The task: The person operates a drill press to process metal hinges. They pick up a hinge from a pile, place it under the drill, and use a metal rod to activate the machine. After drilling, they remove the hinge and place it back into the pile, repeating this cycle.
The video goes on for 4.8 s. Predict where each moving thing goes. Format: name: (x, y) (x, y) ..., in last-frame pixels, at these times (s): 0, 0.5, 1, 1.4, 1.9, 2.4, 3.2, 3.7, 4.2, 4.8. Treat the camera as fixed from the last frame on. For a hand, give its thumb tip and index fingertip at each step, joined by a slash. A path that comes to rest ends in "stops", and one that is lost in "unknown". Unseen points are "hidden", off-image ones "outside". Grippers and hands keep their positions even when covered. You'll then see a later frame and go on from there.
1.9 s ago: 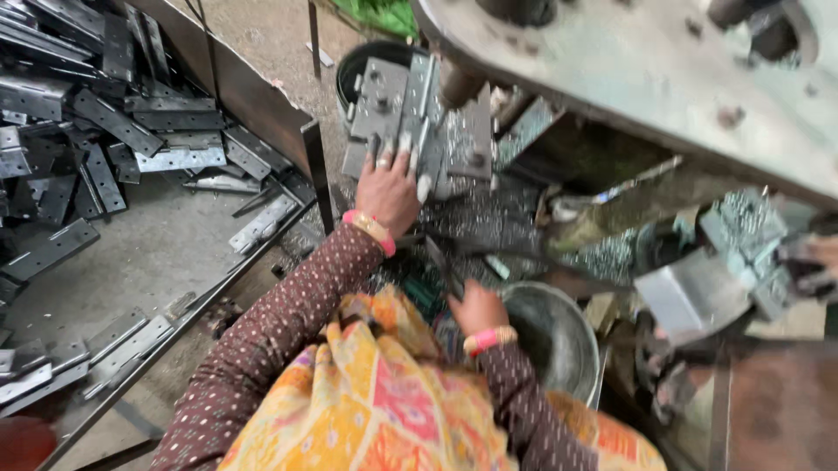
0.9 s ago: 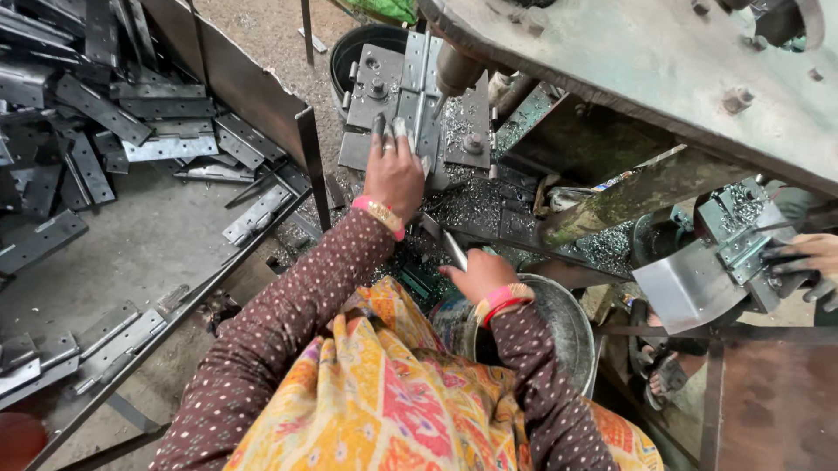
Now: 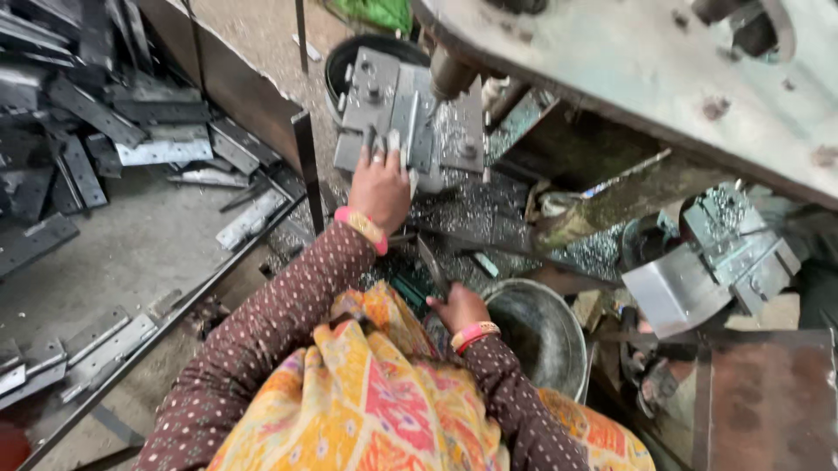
metal lever handle: (431, 264) (429, 263) (430, 273) (438, 239) (437, 240) (438, 238) (431, 268) (429, 265) (444, 257) (451, 257)
steel hinge: (411, 124) (413, 111) (413, 108) (411, 161) (390, 151) (413, 155) (409, 128) (411, 115) (415, 92) (428, 87)
left hand: (403, 181)/(396, 174) (407, 161)/(398, 157) (405, 147)/(399, 144) (408, 213)/(405, 193) (422, 166)/(422, 147) (421, 187)/(402, 167) (402, 167)/(395, 150) (407, 162)/(400, 158) (406, 144)/(401, 142) (415, 138)/(408, 136)
right hand: (428, 296)/(451, 293) (426, 305)/(451, 304) (429, 300)/(449, 300) (456, 238)/(482, 233) (464, 237)/(491, 228) (448, 248)/(476, 237) (431, 300)/(452, 298) (425, 298)/(450, 293) (439, 287)/(464, 282) (447, 288)/(469, 284)

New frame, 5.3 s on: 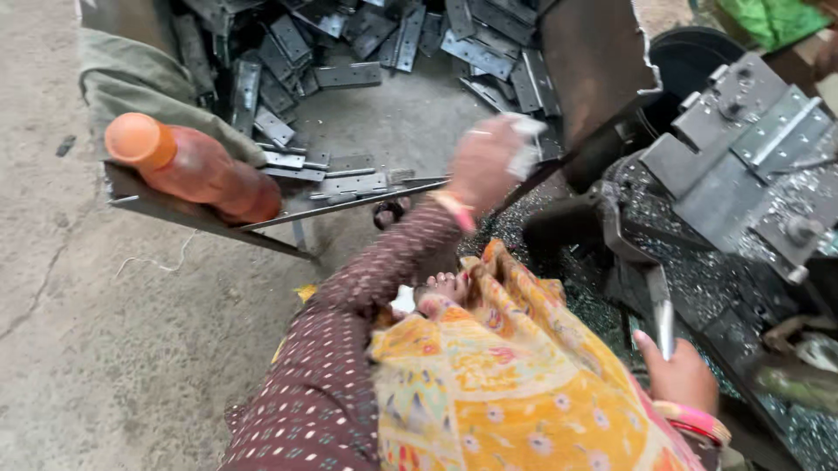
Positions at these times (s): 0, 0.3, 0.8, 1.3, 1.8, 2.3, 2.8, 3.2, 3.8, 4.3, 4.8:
metal lever handle: (659, 298) (658, 301) (666, 303) (670, 301) (671, 300) (680, 299) (671, 309) (665, 320) (673, 309) (638, 311) (645, 313)
steel hinge: hidden (247, 92) (379, 114) (448, 125) (453, 125) (458, 137) (457, 143) (733, 159) (745, 210) (745, 199) (755, 179)
left hand: (526, 154)/(535, 132) (310, 129)/(267, 101) (360, 125)/(348, 103) (445, 146)/(433, 116) (446, 129)/(441, 120) (472, 104)/(470, 85) (462, 131)/(459, 114) (720, 150)/(726, 123) (726, 245)/(716, 212) (706, 229)/(711, 206) (712, 213)/(702, 202)
right hand: (641, 338)/(656, 366) (638, 343)/(660, 375) (644, 342)/(664, 376) (648, 339)/(669, 369) (651, 336)/(672, 363) (657, 337)/(679, 366) (649, 337)/(668, 358) (641, 341)/(665, 361) (648, 335)/(675, 355) (612, 343)/(636, 358) (623, 342)/(646, 355)

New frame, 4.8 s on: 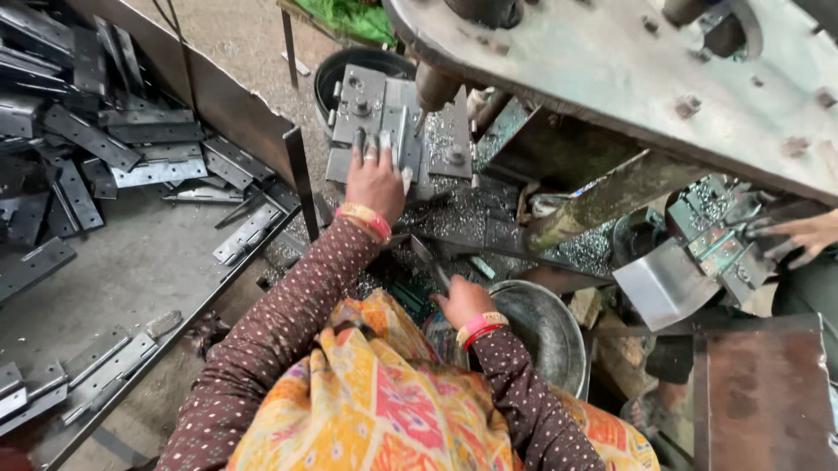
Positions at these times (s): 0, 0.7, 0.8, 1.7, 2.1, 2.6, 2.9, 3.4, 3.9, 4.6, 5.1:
metal lever handle: (429, 264) (435, 255) (435, 261) (434, 265) (428, 287) (441, 254) (438, 252) (439, 253) (432, 262) (426, 278) (418, 276)
steel hinge: (398, 137) (399, 130) (401, 123) (401, 107) (406, 120) (405, 183) (413, 183) (390, 161) (401, 156) (398, 141) (392, 125)
left hand: (396, 175)/(388, 171) (395, 175)/(387, 170) (398, 169)/(391, 163) (393, 150)/(386, 147) (394, 161)/(390, 159) (403, 229)/(403, 206) (407, 210)/(409, 196) (398, 190)/(370, 170) (395, 203)/(390, 184) (392, 180)/(387, 171) (389, 173)/(385, 163)
right hand: (433, 296)/(454, 291) (435, 287)/(461, 283) (434, 293)/(460, 290) (432, 296)/(454, 290) (430, 316)/(451, 318) (462, 242)/(481, 236) (471, 241)/(489, 230) (454, 246)/(477, 235) (430, 287)/(457, 267) (428, 305)/(449, 306) (415, 307)/(440, 304)

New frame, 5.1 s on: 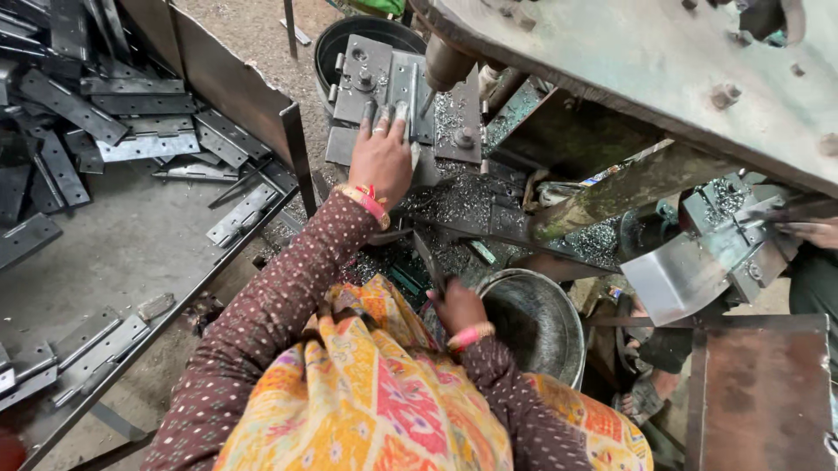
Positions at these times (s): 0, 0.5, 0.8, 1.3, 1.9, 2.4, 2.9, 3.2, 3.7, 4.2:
metal lever handle: (428, 259) (439, 253) (451, 254) (453, 238) (456, 234) (455, 236) (452, 233) (452, 233) (453, 249) (454, 247)
steel hinge: (410, 102) (412, 83) (423, 74) stops
steel hinge: hidden hidden hidden outside (4, 362) (39, 326) (37, 320) (43, 317) (181, 227) (408, 133)
left hand: (405, 152)/(400, 142) (405, 139)/(400, 139) (392, 158)/(390, 141) (64, 349)/(59, 338) (45, 287)/(44, 279) (28, 355)/(17, 334) (24, 342)/(21, 332) (34, 346)/(26, 323) (147, 247)/(139, 220) (408, 164)/(394, 133)
right hand: (424, 291)/(449, 288) (442, 285)/(461, 277) (453, 286)/(468, 278) (459, 277)/(486, 281) (462, 275)/(488, 276) (457, 271)/(487, 273) (457, 270)/(487, 273) (457, 269)/(487, 272) (453, 278)/(479, 276) (452, 280)/(477, 274)

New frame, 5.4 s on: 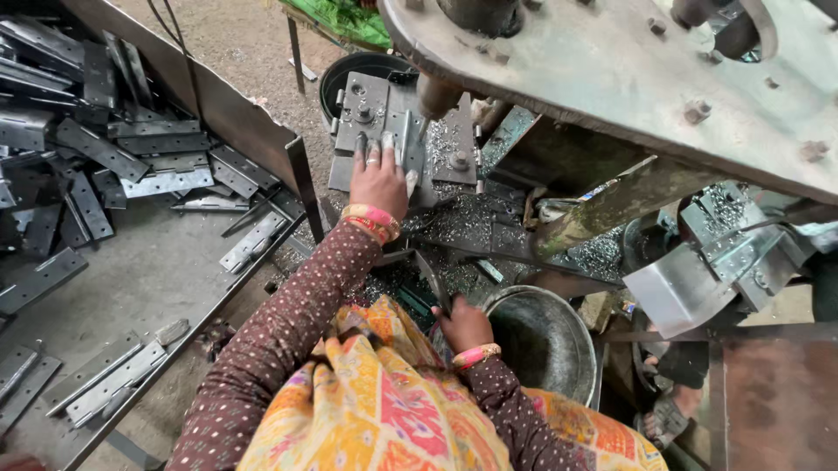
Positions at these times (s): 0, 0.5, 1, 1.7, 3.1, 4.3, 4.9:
steel hinge: (403, 141) (405, 129) (404, 125) (409, 123) (395, 177) (404, 138) (408, 120)
left hand: (398, 180)/(389, 166) (403, 173)/(396, 171) (405, 162)/(393, 150) (400, 166)/(395, 166) (394, 215)/(389, 182) (399, 185)/(394, 179) (402, 168)/(398, 162)
right hand: (434, 309)/(455, 307) (429, 310)/(455, 308) (435, 310)/(460, 303) (432, 321)/(450, 320) (452, 263)/(478, 254) (437, 297)/(461, 288) (439, 296)/(464, 292)

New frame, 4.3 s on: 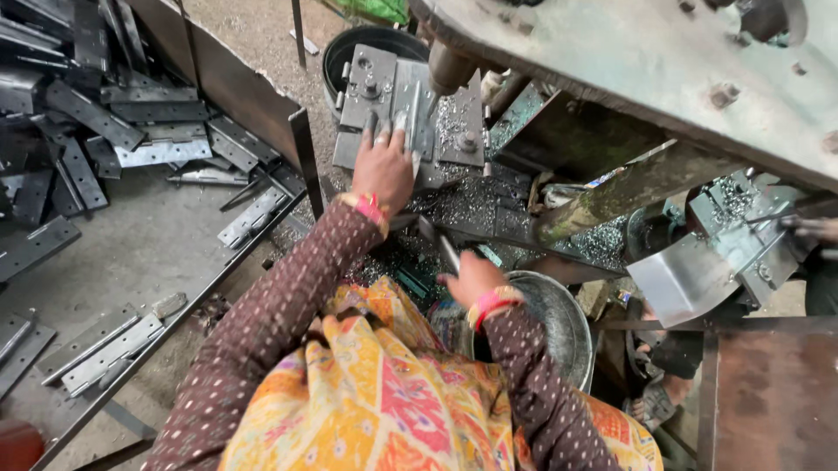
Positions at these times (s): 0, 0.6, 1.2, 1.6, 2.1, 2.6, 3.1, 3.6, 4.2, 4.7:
metal lever handle: (443, 247) (447, 247) (441, 257) (434, 270) (410, 233) stops
steel hinge: (414, 115) (418, 96) (409, 99) (378, 103) stops
thin metal rods: hidden hidden hidden hidden hidden hidden hidden hidden (33, 196) (86, 238)
left hand: (406, 165)/(401, 159) (409, 148)/(406, 141) (398, 149)/(393, 146) (395, 252)/(401, 226) (382, 294)/(379, 260) (373, 294)/(367, 263) (307, 205)/(294, 173) unknown
right hand: (442, 280)/(466, 271) (444, 279)/(470, 276) (441, 285)/(463, 281) (435, 301)/(460, 290) (353, 309)/(358, 264) (348, 288)/(353, 245) (345, 281)/(350, 238) (389, 216)/(399, 171) (335, 252)/(343, 209) (331, 285)/(338, 244)

